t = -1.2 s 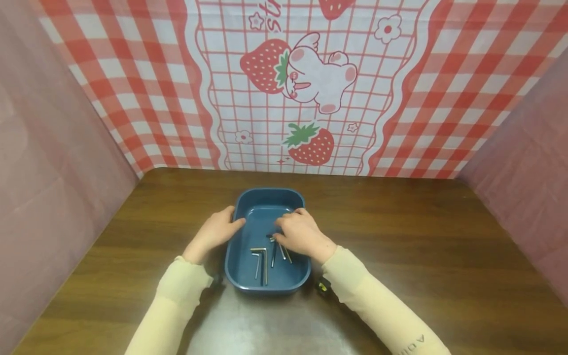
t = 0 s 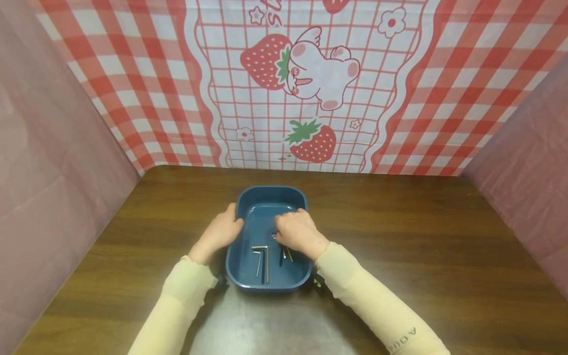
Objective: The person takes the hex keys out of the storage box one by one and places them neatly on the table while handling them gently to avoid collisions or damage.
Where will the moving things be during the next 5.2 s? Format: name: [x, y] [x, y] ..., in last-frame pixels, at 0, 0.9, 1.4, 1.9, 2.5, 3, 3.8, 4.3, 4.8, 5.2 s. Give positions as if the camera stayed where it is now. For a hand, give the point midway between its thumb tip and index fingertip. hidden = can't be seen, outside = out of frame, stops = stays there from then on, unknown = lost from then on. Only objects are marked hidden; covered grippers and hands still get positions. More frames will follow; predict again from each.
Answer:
black hex key: [281, 252] [284, 237] [286, 229] [293, 223] [310, 213] [330, 213] [335, 227] [330, 236] [328, 242] [327, 243]
right hand: [286, 230] [285, 221] [287, 217] [295, 207] [313, 196] [333, 197] [336, 214] [332, 221] [328, 226] [327, 228]

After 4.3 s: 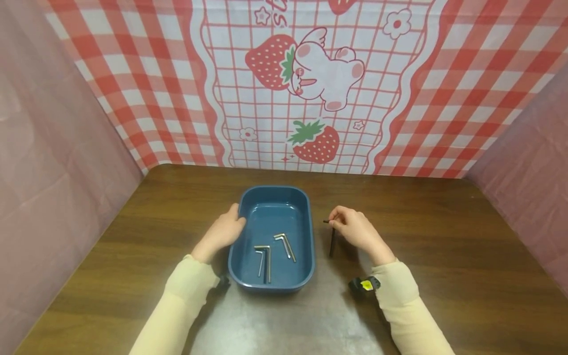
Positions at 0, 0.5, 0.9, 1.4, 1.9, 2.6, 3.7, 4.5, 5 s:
right hand: [335, 221] [331, 227] [330, 228] [330, 230] [331, 230] [331, 231] [330, 228] [322, 221] [318, 216]

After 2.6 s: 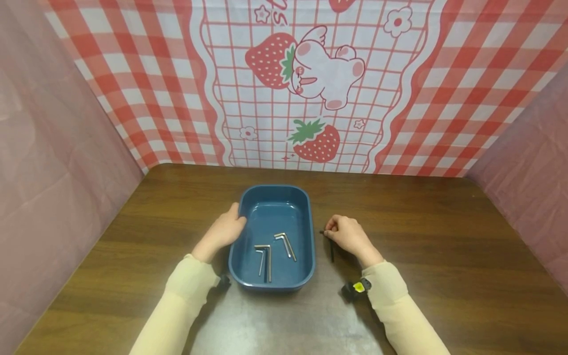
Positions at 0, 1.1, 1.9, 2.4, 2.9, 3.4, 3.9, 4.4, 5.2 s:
right hand: [331, 230] [330, 227] [323, 221] [318, 216] [295, 218] [286, 228] [284, 233] [284, 238] [287, 240]

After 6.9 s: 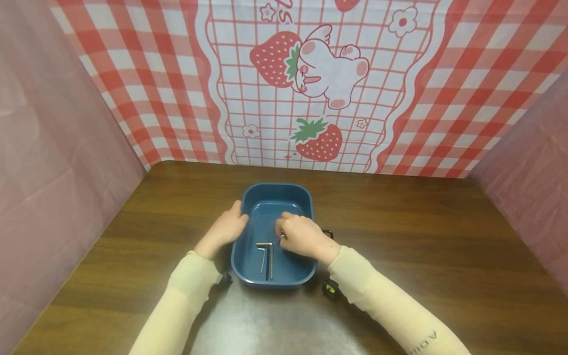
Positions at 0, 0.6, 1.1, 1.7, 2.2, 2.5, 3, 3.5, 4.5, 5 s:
small silver hex key: [282, 238] [280, 238] [283, 234] [284, 228] [288, 224] [291, 223] [296, 226] [301, 225] [312, 223] [316, 220]
right hand: [287, 236] [285, 235] [288, 233] [291, 229] [294, 226] [296, 223] [299, 218] [303, 216] [316, 212] [321, 208]

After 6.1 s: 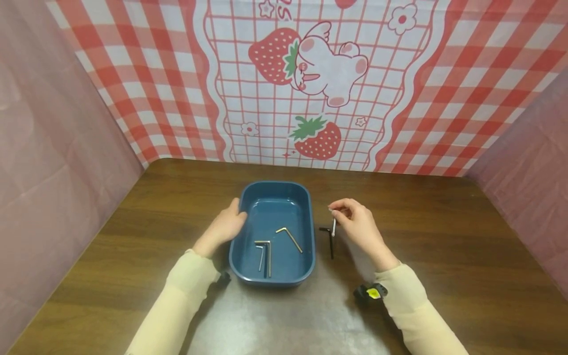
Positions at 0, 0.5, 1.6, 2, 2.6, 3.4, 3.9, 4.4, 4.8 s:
small silver hex key: [334, 223] [339, 225] [343, 234] stops
right hand: [336, 210] [340, 212] [343, 224] [342, 226] [341, 227] [341, 227] [341, 227] [341, 226] [343, 222]

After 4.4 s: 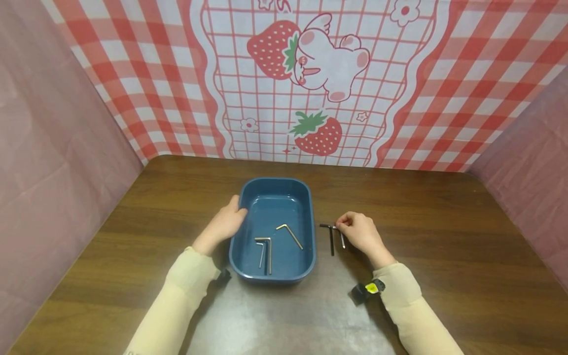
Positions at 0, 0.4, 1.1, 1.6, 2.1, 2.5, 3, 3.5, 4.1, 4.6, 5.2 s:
long brass-tinted hex key: [293, 234] [293, 234] [293, 234] [293, 234] [293, 234] [293, 234] [293, 234] [277, 230] [281, 232] [282, 233] [281, 227]
right hand: [342, 224] [344, 219] [326, 206] [301, 208] [289, 215] [286, 220] [287, 224] [287, 226] [291, 225] stops

